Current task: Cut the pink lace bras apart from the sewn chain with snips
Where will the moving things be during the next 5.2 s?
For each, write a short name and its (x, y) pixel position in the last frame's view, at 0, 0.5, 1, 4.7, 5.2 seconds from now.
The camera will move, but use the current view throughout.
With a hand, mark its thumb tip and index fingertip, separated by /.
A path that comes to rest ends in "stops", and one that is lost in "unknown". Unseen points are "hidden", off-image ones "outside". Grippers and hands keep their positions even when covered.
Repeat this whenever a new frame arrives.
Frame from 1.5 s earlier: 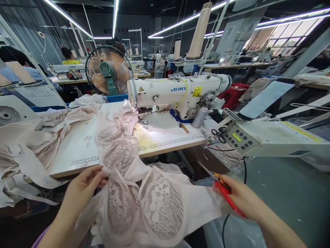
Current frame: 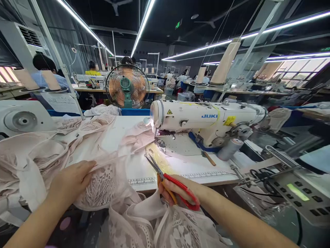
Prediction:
red and orange handled scissors: (168, 180) (147, 178) (144, 187) (201, 235) (233, 235)
pink lace bra: (103, 180) (82, 180) hidden (141, 243) (136, 226)
left hand: (90, 169)/(95, 164) (74, 162)/(74, 158) unknown
right hand: (163, 180)/(163, 194) (141, 169)/(144, 194) (137, 172)/(143, 205) outside/(172, 222) (234, 241)/(235, 233)

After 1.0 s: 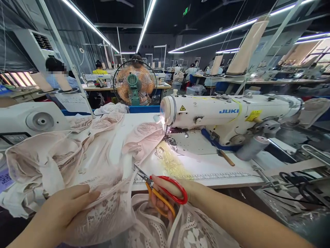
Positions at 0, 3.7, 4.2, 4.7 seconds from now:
red and orange handled scissors: (157, 187) (226, 245) outside (209, 213)
pink lace bra: hidden outside (155, 230) (202, 242)
right hand: (149, 171)/(157, 206) outside/(192, 228) outside/(270, 247) (223, 223)/(221, 216)

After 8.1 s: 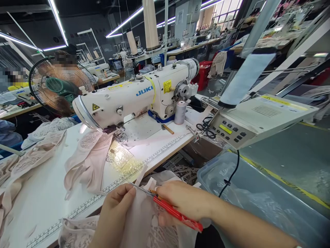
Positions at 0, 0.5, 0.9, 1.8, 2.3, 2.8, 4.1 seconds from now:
red and orange handled scissors: (161, 200) (166, 196) (169, 206) (190, 180) (212, 185) (236, 185) (155, 225)
pink lace bra: (147, 222) (149, 225) outside outside outside outside outside
left hand: (138, 187)/(134, 199) (139, 191)/(138, 200) (153, 243)/(151, 224) outside/(114, 234) unknown
right hand: (168, 209)/(168, 208) (161, 214)/(174, 205) (159, 231)/(166, 228) (173, 185)/(182, 193) (195, 202)/(212, 217) (205, 191)/(221, 206) (143, 238)/(153, 228)

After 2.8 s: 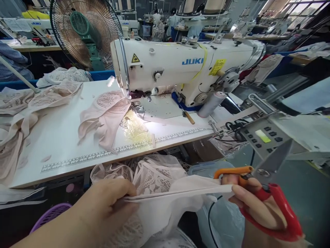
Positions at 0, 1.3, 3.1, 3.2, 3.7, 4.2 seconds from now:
red and orange handled scissors: (263, 185) (166, 189) (169, 190) (169, 191) (175, 195) (172, 192)
pink lace bra: (160, 210) (125, 213) (141, 212) (142, 211) (135, 216) (135, 218)
left hand: (133, 200)/(133, 208) (95, 185)/(97, 173) unknown
right hand: (222, 179)/(231, 196) (153, 195)/(163, 191) (166, 204)/(177, 197) (166, 203)/(180, 195) (163, 197)/(173, 200) (157, 193)/(170, 194)

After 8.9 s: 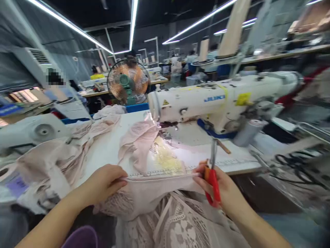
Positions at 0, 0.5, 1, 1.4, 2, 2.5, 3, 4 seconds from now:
red and orange handled scissors: (212, 176) (176, 168) (152, 163) (137, 160) (178, 182) (164, 167) (184, 188) (181, 184)
pink lace bra: (142, 194) (131, 197) (105, 190) (89, 150) (87, 143) stops
pink lace bra: (138, 143) (138, 143) (138, 143) (138, 143) (143, 148) (143, 147) (143, 151) (135, 149)
left hand: (124, 181)/(124, 184) (97, 178)/(102, 173) (67, 164)/(66, 148) (92, 137)/(90, 127) (129, 157)/(128, 151) (129, 138)/(127, 138) (132, 150)/(131, 146) (121, 125)/(117, 129)

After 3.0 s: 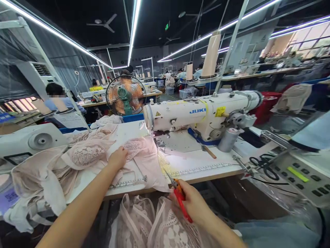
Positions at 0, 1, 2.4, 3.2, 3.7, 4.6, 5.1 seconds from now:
red and orange handled scissors: (177, 191) (175, 188) (208, 164) (200, 165) (209, 172) (206, 190) (204, 202)
pink lace bra: (140, 158) (133, 156) (167, 161) (167, 164) (168, 166) (156, 178) (157, 176)
left hand: (129, 157)/(128, 154) (121, 133)/(117, 137) (148, 160)/(149, 161) (174, 164)/(164, 171) (191, 172)/(184, 173) (189, 188)/(185, 191) (183, 196)/(180, 206)
right hand: (169, 192)/(175, 195) (171, 192)/(177, 194) (199, 165)/(206, 168) (193, 166)/(199, 168) (198, 172)/(203, 173) unknown

